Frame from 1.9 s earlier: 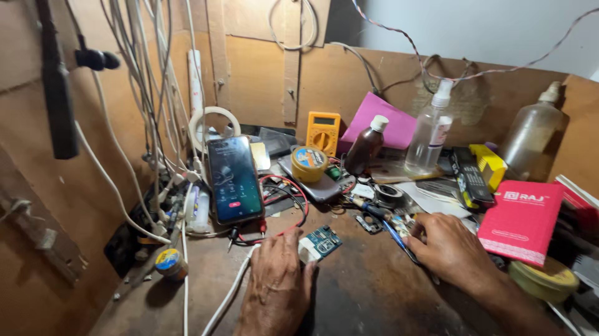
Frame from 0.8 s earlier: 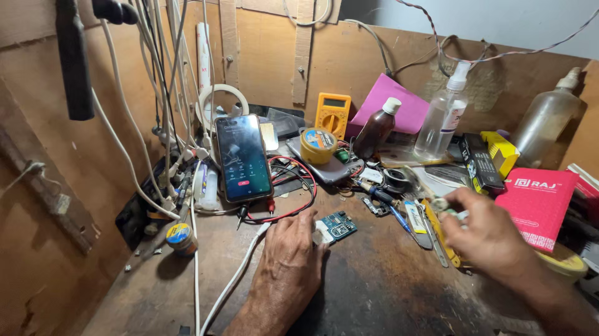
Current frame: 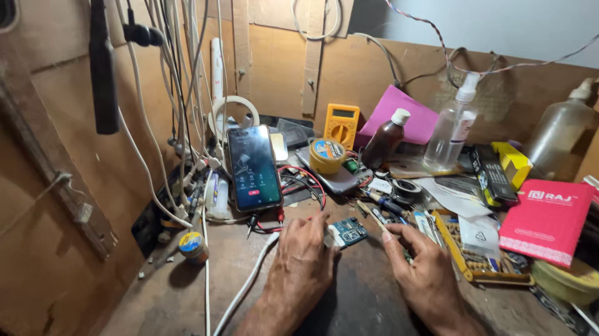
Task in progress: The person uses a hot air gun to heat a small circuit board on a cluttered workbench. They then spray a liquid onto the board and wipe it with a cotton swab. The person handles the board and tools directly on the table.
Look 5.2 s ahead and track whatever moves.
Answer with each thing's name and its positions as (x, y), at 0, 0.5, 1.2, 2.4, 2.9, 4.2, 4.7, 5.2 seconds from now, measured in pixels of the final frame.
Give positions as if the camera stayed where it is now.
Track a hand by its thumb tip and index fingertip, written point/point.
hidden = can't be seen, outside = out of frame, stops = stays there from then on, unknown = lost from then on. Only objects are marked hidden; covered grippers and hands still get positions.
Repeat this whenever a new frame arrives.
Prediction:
toothbrush with green grip: (387, 232) (382, 237) (386, 237) (364, 235) (359, 239) (356, 235) (371, 241) (356, 229)
right hand: (385, 235)/(389, 226) (381, 243)/(388, 236) (386, 244)/(388, 229) (368, 258)/(361, 227) (358, 255)/(352, 227) (358, 251)/(355, 228) (377, 256)/(371, 236) (358, 242)/(349, 218)

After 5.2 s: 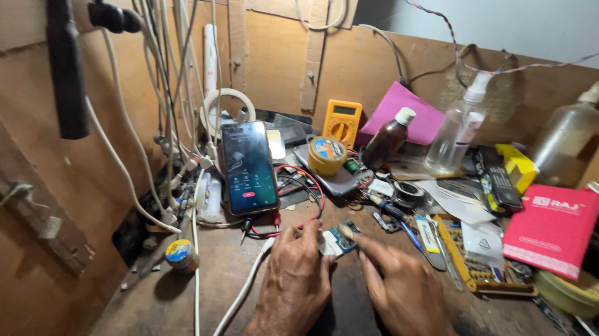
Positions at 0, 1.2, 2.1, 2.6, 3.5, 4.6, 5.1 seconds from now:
toothbrush with green grip: (360, 244) (391, 245) (395, 246) (372, 243) (381, 243) (386, 240) (363, 238)
right hand: (362, 259)/(352, 231) (390, 258)/(379, 247) (388, 256)/(377, 241) (377, 262)/(364, 230) (387, 260)/(367, 226) (383, 255)/(372, 226) (362, 259)/(349, 226)

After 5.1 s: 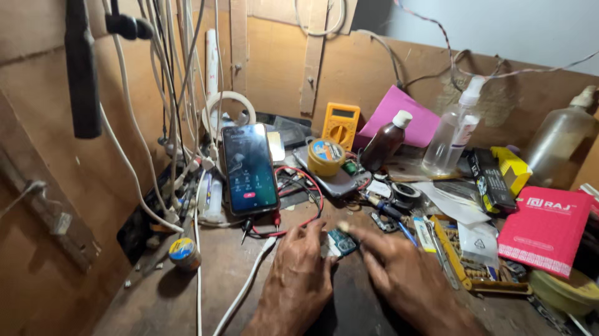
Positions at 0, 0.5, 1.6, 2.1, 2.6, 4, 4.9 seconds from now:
toothbrush with green grip: (360, 239) (359, 239) (377, 264) (356, 251) (350, 255) (349, 248) (347, 247)
left hand: (328, 263)/(319, 229) (329, 260)/(317, 218) (330, 261)/(311, 216) (329, 261)/(312, 218) (328, 261)/(311, 218) (329, 253)/(314, 212) (331, 252)/(314, 212)
right hand: (359, 259)/(347, 227) (356, 254)/(344, 225) (376, 277)/(362, 252) (359, 271)/(348, 237) (355, 273)/(343, 239) (354, 266)/(341, 231) (351, 262)/(340, 226)

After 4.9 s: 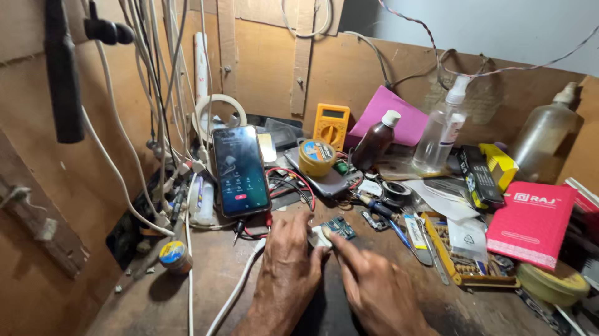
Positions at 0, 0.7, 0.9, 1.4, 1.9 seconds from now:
toothbrush with green grip: (340, 245) (352, 247) (381, 237) (379, 244) (379, 243)
right hand: (344, 259)/(333, 224) (354, 263)/(344, 237) (377, 241)/(380, 217) (376, 247)/(372, 217) (371, 245)/(374, 222)

